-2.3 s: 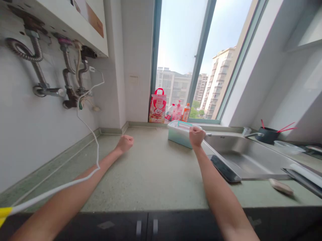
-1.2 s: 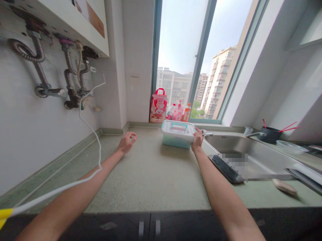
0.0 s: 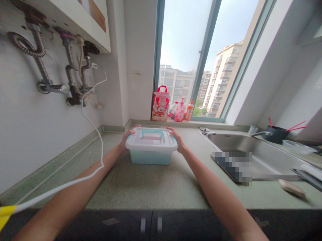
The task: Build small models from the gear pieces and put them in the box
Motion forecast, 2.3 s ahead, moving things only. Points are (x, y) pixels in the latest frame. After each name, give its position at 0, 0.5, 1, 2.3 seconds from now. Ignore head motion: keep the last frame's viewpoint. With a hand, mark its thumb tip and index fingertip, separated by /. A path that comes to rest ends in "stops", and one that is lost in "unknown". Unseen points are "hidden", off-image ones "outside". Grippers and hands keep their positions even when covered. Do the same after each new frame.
right hand: (170, 132)/(166, 129) (170, 133)/(166, 129) (170, 133)/(165, 129) (173, 136)/(168, 136)

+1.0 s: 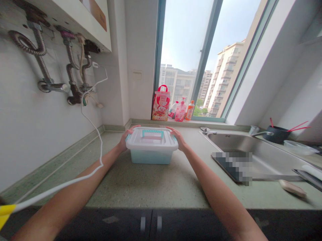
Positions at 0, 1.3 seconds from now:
right hand: (170, 132)/(166, 128) (173, 136)/(169, 135)

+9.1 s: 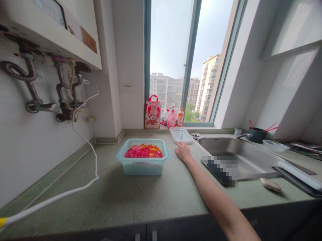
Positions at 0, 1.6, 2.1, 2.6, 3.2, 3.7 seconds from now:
light teal plastic box: (143, 162) (143, 162) (143, 162) (143, 162) (140, 158) (131, 162)
pile of colorful gear pieces: (143, 151) (143, 151) (143, 151) (143, 151) (143, 150) (133, 151)
right hand: (177, 149)/(175, 144) (177, 149)/(175, 144) (177, 150)/(175, 144) (173, 146)/(169, 140) (167, 148)/(164, 144) (151, 165)/(146, 152)

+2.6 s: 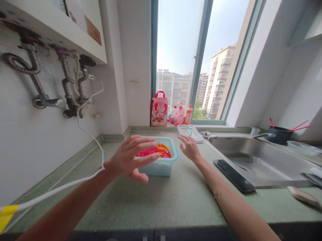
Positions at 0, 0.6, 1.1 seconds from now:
light teal plastic box: (157, 163) (148, 157) (138, 161)
pile of colorful gear pieces: (155, 151) (151, 149) (140, 149)
left hand: (138, 150)/(141, 145) (127, 141)/(127, 138) (132, 145)/(134, 138)
right hand: (182, 144)/(178, 138) (177, 147)/(173, 143) (159, 165)/(154, 151)

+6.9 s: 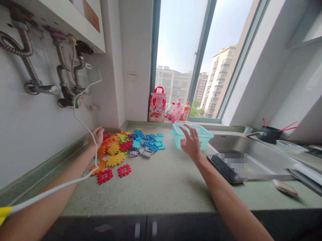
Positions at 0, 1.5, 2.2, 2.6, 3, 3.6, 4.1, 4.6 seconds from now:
pile of colorful gear pieces: (126, 149) (114, 145) (115, 146) (115, 144) (122, 144) (120, 145) stops
teal square gear piece: hidden hidden hidden hidden (122, 153) (143, 148) (149, 164) (150, 161)
teal square gear piece: hidden hidden hidden (148, 151) (148, 151) (153, 148) (153, 162) (154, 160)
left hand: (103, 128)/(103, 127) (135, 154)/(137, 144) (145, 157)/(148, 153) (138, 152)/(141, 149) (122, 140)/(125, 136) (138, 147)/(140, 147) (147, 165)/(148, 159) (145, 171)/(150, 159)
right hand: (184, 140)/(178, 127) (145, 139)/(146, 133) (181, 136)/(180, 129) (154, 157)/(151, 144) (154, 157)/(151, 150) (158, 151)/(154, 145) (152, 167)/(149, 163) (156, 166)/(153, 161)

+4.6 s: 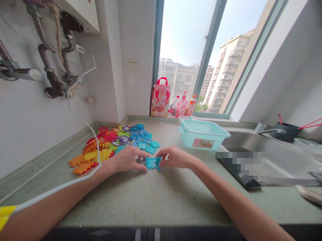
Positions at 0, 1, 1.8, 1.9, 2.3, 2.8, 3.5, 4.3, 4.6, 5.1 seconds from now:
teal square gear piece: (152, 163) (161, 171) stops
teal gear piece: hidden hidden (151, 148) (151, 150) (156, 158) (157, 158) (157, 156) (156, 157) (154, 156) (153, 157)
teal gear piece: (154, 144) (154, 144) (157, 144) (159, 146) (162, 148) (163, 147) (164, 144) (158, 151) (156, 155) (156, 155)
right hand: (159, 166)/(156, 160) (162, 148)/(155, 143) (162, 148)/(159, 146) (163, 149)/(162, 149) (165, 151)/(162, 145) (166, 152)/(162, 140) (165, 142)/(164, 142) (159, 150)/(158, 149) (157, 155)/(157, 155) (159, 154)/(157, 153)

